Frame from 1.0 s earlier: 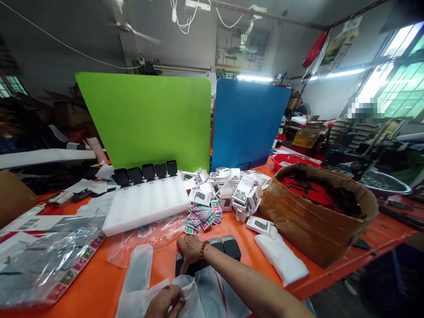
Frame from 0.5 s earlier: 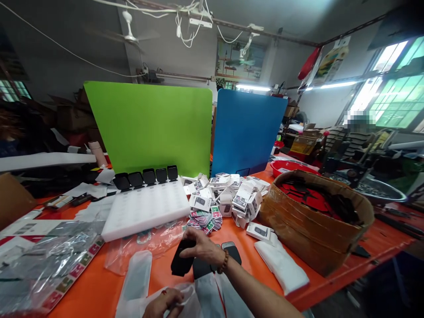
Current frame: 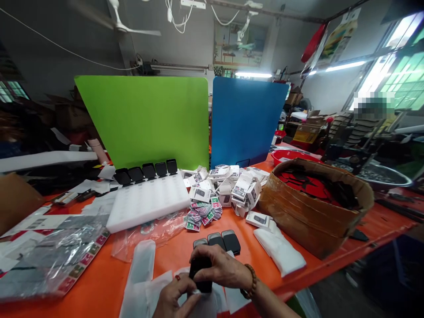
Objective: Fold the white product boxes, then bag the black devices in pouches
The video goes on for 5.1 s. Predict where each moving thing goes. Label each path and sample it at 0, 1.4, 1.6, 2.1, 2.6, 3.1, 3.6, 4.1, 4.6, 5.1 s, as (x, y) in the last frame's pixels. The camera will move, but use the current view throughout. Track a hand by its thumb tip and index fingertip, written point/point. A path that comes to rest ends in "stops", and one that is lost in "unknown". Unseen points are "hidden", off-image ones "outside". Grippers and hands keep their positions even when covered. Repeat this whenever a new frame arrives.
black device: (201, 273) (206, 286) (206, 279) (215, 282) (211, 279) (211, 282) (209, 281) (208, 279) hidden hidden
white translucent pouch: hidden outside outside outside outside outside (216, 308) (204, 291) (197, 291) (196, 298)
right hand: (197, 277)/(192, 263) (216, 291)/(219, 276) (218, 301)/(225, 301) (229, 302)/(235, 304) (229, 298)/(235, 300) (227, 295)/(233, 298) (223, 281)/(227, 288) (212, 288)/(217, 293) (191, 303)/(199, 304) (197, 297)/(202, 294)

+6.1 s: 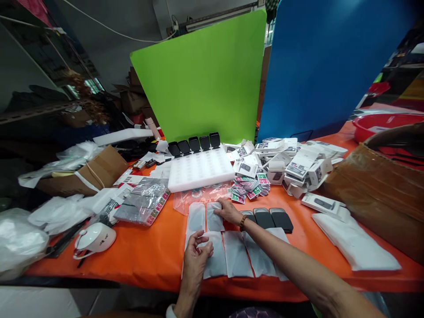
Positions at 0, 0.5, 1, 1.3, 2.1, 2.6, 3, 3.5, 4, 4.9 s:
white translucent pouch: hidden hidden (341, 233) (340, 232) (321, 236) (282, 248) (275, 246) (278, 268) (266, 270) (243, 256)
left hand: (213, 240)/(204, 233) (243, 237)/(234, 232) (276, 247)/(267, 239) (283, 250)/(273, 244) (305, 242)/(299, 236) (290, 249)/(280, 244) (268, 237)/(265, 246) (268, 246)/(260, 253) (257, 244)/(251, 252) (241, 248)/(243, 251)
right hand: (216, 211)/(216, 208) (298, 208)/(294, 210) (349, 224)/(344, 226) (357, 230)/(353, 232) (335, 246)/(336, 250) (283, 245)/(281, 232) (289, 238)/(290, 248) (278, 239)/(270, 235) (267, 237)/(267, 244) (249, 226)/(245, 212)

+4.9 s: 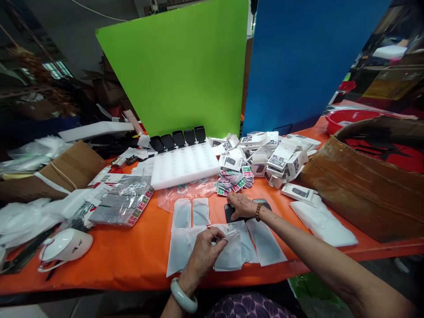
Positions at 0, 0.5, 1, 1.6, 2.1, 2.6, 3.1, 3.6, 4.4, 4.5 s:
black device: (230, 213) (232, 207) (237, 224) (250, 238) (235, 223) (240, 226) (241, 226) (255, 244) hidden hidden
white translucent pouch: (227, 249) (228, 248) (234, 264) (243, 284) (236, 263) (236, 267) (239, 268) (253, 242) (220, 207) (221, 207)
left hand: (225, 242)/(227, 244) (225, 239)/(227, 241) (237, 239)/(233, 244) (245, 248)/(236, 251) (234, 232)/(223, 237) (237, 234)/(226, 238) (237, 234)/(227, 239) (247, 240)/(237, 242) (210, 225)/(206, 225) (214, 225)/(210, 224)
right hand: (234, 219)/(230, 205) (230, 204)/(231, 198) (232, 225)/(233, 218) (238, 232)/(239, 227) (252, 244)/(256, 245) (262, 237)/(264, 238) (260, 241)/(259, 244) (265, 231)/(267, 234) (220, 202)/(221, 197) (222, 202)/(222, 195)

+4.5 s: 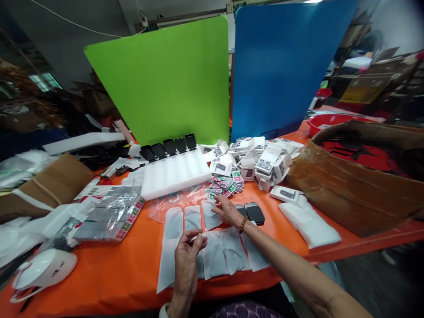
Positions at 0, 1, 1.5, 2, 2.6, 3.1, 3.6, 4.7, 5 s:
white translucent pouch: hidden (300, 221) (274, 233) (238, 236) (238, 244) (246, 247) (248, 247) (242, 268) (237, 263)
white translucent pouch: hidden hidden hidden hidden (259, 232) (290, 241) (287, 262) (277, 265) (278, 262)
left hand: (202, 234)/(199, 234) (231, 233)/(228, 232) (256, 235)/(256, 226) (244, 233)/(245, 231) (239, 234)/(240, 235) (244, 235)/(248, 241) (251, 243)/(252, 246) (242, 239)/(236, 245) (239, 235)/(232, 247)
right hand: (213, 210)/(212, 202) (311, 215)/(309, 218) (286, 229)/(286, 231) (241, 233)/(244, 223) (270, 226)/(276, 231) (273, 216)/(274, 214) (256, 245)/(250, 232) (251, 244)/(253, 244) (254, 236)/(257, 240)

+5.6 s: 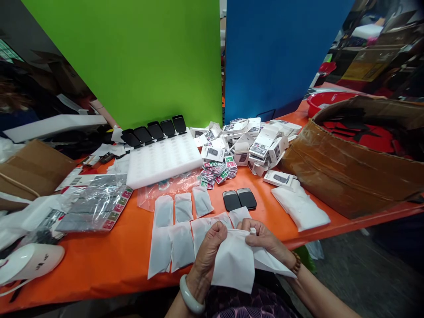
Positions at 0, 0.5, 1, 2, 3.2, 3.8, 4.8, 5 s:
black device: (231, 201) (231, 201) (231, 202) (248, 229) (235, 228) hidden hidden hidden
white translucent pouch: (234, 262) (230, 242) (232, 241) (247, 250) (232, 227) (222, 199) (219, 197) (219, 197)
white translucent pouch: (272, 261) (260, 218) (248, 200) (280, 237) (267, 247) (235, 201) (246, 242) (245, 245)
left hand: (227, 229)/(223, 237) (227, 234)/(229, 236) (227, 230)/(230, 233) (242, 246)/(237, 248) (231, 221)/(227, 226) (205, 210)/(201, 208) (239, 229)/(234, 223) (239, 226)/(235, 232)
right hand: (247, 239)/(249, 239) (238, 204)/(234, 196) (233, 201)/(231, 192) (248, 228)/(245, 219) (243, 213)/(247, 217) (219, 190)/(223, 188) (240, 223)/(244, 224) (244, 226)/(246, 229)

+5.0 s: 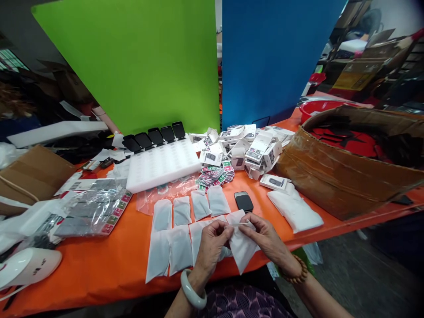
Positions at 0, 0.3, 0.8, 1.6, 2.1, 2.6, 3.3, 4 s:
black device: (243, 201) (243, 201) (244, 201) (243, 202) (252, 216) (257, 216) hidden hidden
white translucent pouch: (242, 246) (246, 254) (242, 237) (246, 234) (245, 247) (249, 240) (264, 284) (245, 209)
left hand: (235, 227)/(232, 233) (238, 229)/(235, 239) (236, 237)/(235, 242) (241, 231)/(242, 234) (243, 231)/(235, 234) (248, 234)/(242, 237) (264, 285)/(251, 287) (184, 272)/(182, 262)
right hand: (240, 227)/(243, 230) (242, 230)/(247, 245) (248, 209)/(245, 197) (244, 204)/(246, 190) (248, 227)/(244, 208) (257, 228)/(257, 231) (273, 272)/(278, 277) (243, 204)/(246, 199)

